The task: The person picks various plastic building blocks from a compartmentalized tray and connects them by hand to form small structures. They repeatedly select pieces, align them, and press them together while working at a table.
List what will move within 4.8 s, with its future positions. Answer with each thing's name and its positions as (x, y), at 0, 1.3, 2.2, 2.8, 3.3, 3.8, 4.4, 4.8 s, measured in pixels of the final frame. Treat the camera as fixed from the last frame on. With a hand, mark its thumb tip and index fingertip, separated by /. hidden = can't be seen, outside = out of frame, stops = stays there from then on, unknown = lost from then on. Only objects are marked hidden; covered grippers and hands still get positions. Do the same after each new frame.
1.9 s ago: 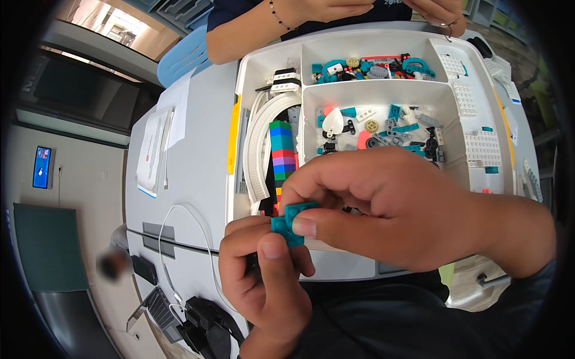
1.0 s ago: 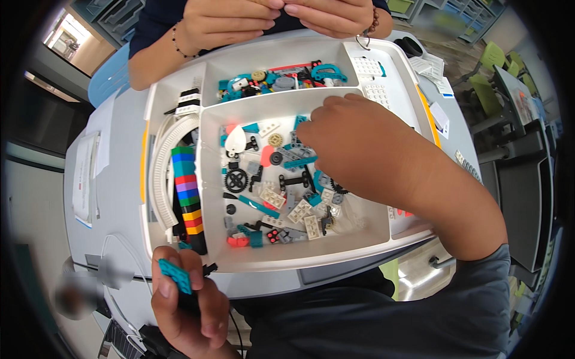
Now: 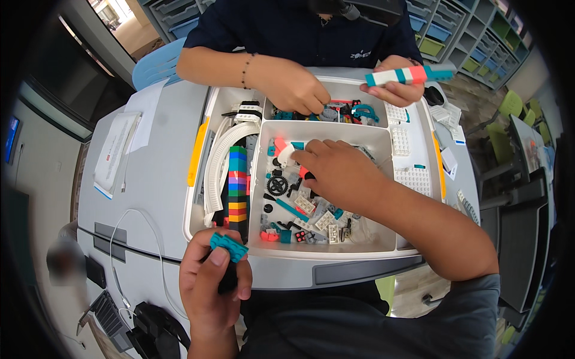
teal and black block assembly: (228, 254) (180, 281) (183, 278) (190, 286) (199, 285) (202, 281) (185, 293) hidden
small teal block: hidden hidden (387, 146) (367, 161) (303, 206) hidden hidden hidden
left hand: (213, 251)/(229, 235) (152, 257)/(170, 260) (163, 253)/(178, 270) (171, 262)/(188, 275) (177, 260)/(192, 276) (184, 258)/(198, 275) (178, 272)/(188, 267) (221, 219)/(205, 173)
right hand: (312, 182)/(304, 160) (324, 127)/(326, 135) (392, 136)/(376, 146) (367, 149)/(353, 158) (305, 204)/(293, 197) (301, 200)/(294, 199) (304, 217)/(291, 214) (304, 227)/(289, 221)

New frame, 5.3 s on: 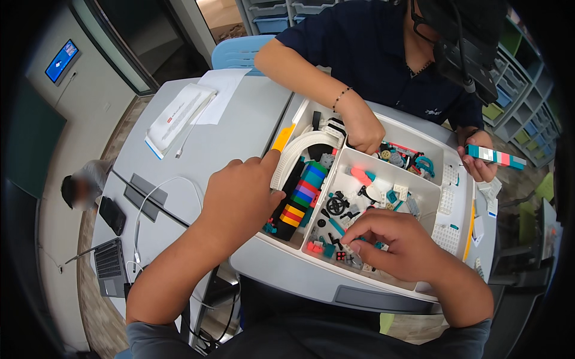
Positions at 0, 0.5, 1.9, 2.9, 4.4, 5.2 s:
white curved beam: (292, 154) (293, 152) (296, 141) (304, 151) (302, 164) (312, 161)
left hand: (277, 199)/(271, 159) (280, 198)/(264, 170) (285, 186)/(269, 177) (285, 202)/(276, 191) (274, 213)/(256, 211) (296, 201)/(288, 193)
right hand: (358, 249)/(348, 240) (348, 184)/(335, 183) (311, 156)/(330, 146) (323, 155)/(327, 149) (389, 204)/(359, 193) (382, 214)/(376, 194)

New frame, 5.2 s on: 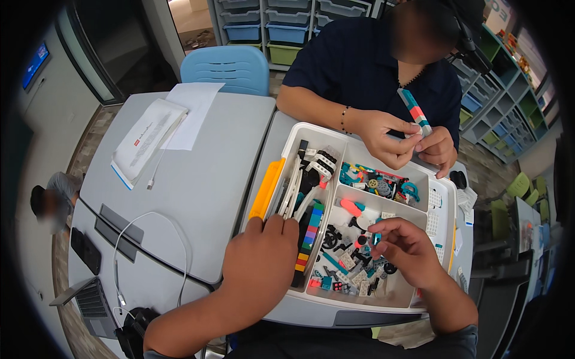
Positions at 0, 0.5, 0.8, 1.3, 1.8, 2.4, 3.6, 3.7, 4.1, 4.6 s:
teal and black block assembly: hidden hidden hidden hidden hidden hidden hidden hidden (282, 332) (290, 341)
small teal block: (376, 238) (376, 240) (382, 246) (384, 248) (379, 256) (376, 267) (376, 269) (377, 263) (420, 225) (442, 218)
white curved beam: (305, 199) (299, 206) (296, 211) (308, 184) (292, 214) (306, 212) stops
left hand: (292, 242)/(283, 235) (289, 241)/(271, 241) (286, 243)/(270, 225) (288, 229)/(279, 208) (288, 271)/(281, 243) (282, 268)/(289, 254) (280, 258)/(270, 258) (293, 260)/(292, 260) (293, 325)/(320, 317) (276, 323)/(299, 327)
right hand: (378, 248)/(371, 229) (379, 249)/(373, 233) (390, 244)/(377, 239) (390, 250)/(381, 241) (384, 258)/(375, 249) (381, 270)/(372, 261) (381, 272)/(373, 259) (383, 269)/(376, 255) (426, 230)/(415, 210) (452, 206)/(437, 217)

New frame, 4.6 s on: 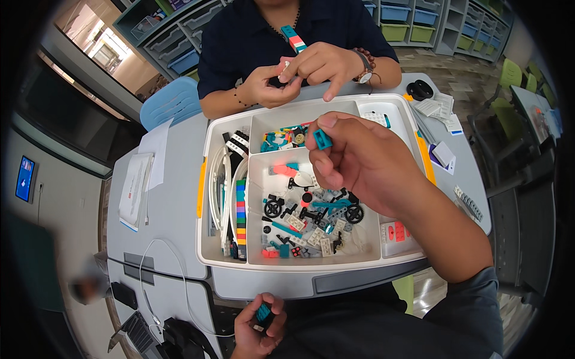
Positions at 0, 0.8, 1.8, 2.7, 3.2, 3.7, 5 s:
teal and black block assembly: (263, 315) (243, 300) (240, 302) (245, 308) (242, 279) (245, 286) (249, 271)
small teal block: (323, 139) (330, 206) hidden hidden hidden hidden hidden
white studded brick: (294, 222) (294, 222) (294, 222) (283, 220) (257, 267) (263, 274) (262, 254)
white studded brick: (316, 237) (316, 237) (316, 237) hidden hidden (306, 232) (276, 251)
left hand: (246, 298)/(268, 299) (223, 287)/(241, 290) (222, 294)/(238, 292) (238, 291)/(247, 301) (257, 271)/(259, 257) (260, 279)/(263, 258) (241, 248)/(266, 234)
right hand: (329, 119)/(313, 142) (337, 211)/(333, 201) (315, 192)/(309, 179) (288, 215)/(294, 229) (288, 248)/(298, 248) (315, 244)/(306, 233) (282, 247)/(260, 234)

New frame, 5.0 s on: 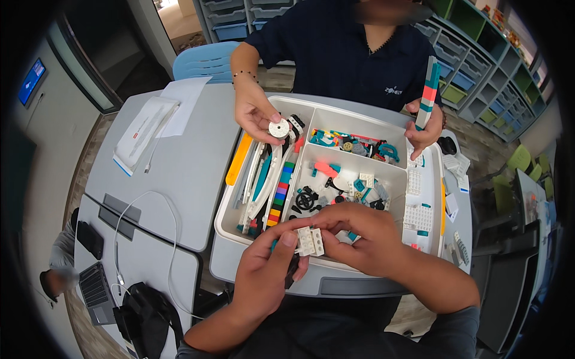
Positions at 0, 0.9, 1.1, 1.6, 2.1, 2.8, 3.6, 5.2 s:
teal and black block assembly: (283, 256) (288, 273) (293, 270) hidden hidden (269, 262) hidden hidden
white studded brick: (305, 241) (305, 241) (311, 240) (310, 255) (311, 250) (288, 252) (300, 258) (298, 265)
white studded brick: (316, 241) (316, 239) (320, 236) (321, 253) (323, 248) (293, 249) (303, 255) (302, 258)
white studded plate: hidden hidden hidden hidden hidden hidden (319, 246) (352, 258)
left hand: (287, 230)/(308, 222) (301, 252)/(300, 228) (307, 252)/(303, 225) (309, 263)/(312, 250) (307, 265)/(311, 245) (286, 256)/(287, 238) (300, 268)/(298, 250) (299, 272)/(292, 260)
right hand: (323, 239)/(311, 220) (321, 251)/(304, 225) (326, 250)/(308, 223) (329, 267)/(309, 238) (330, 263)/(311, 232) (330, 258)/(322, 230) (332, 251)/(317, 237) (325, 275)/(324, 261)

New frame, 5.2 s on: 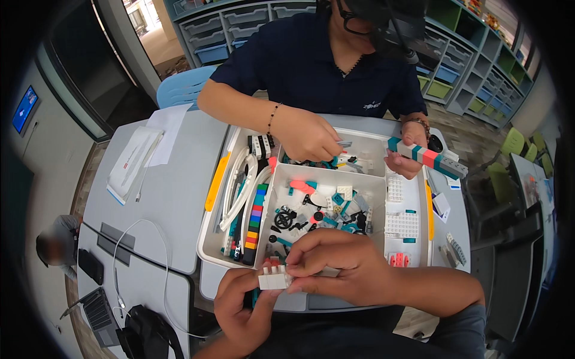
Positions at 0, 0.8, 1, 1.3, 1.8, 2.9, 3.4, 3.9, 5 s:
teal and black block assembly: hidden hidden hidden (249, 319) hidden hidden (279, 325) (272, 313) (272, 313)
white studded brick: (273, 281) (266, 314) (264, 311) (261, 306) (257, 299) (280, 309) (287, 298) stops
white studded brick: (275, 275) hidden hidden hidden (257, 297) (282, 304) (288, 294) stops
small gray connector: hidden hidden hidden hidden hidden (290, 320) (307, 291) (300, 302) (301, 299)
left hand: (277, 287)/(269, 276) (265, 318)/(256, 267) (240, 334)/(267, 303) (266, 330)/(269, 300) (248, 311)/(261, 285) (278, 317)/(295, 294) (279, 302)/(302, 294) (289, 309)/(295, 283) (295, 314)/(287, 282)
right hand: (298, 290)/(295, 276) (288, 308)/(272, 295) (285, 321)/(282, 315) (287, 321)/(283, 314) (366, 208)/(366, 202) (309, 315)/(294, 308) (320, 296)/(309, 281) (306, 312)/(305, 294) (306, 312)/(302, 299)

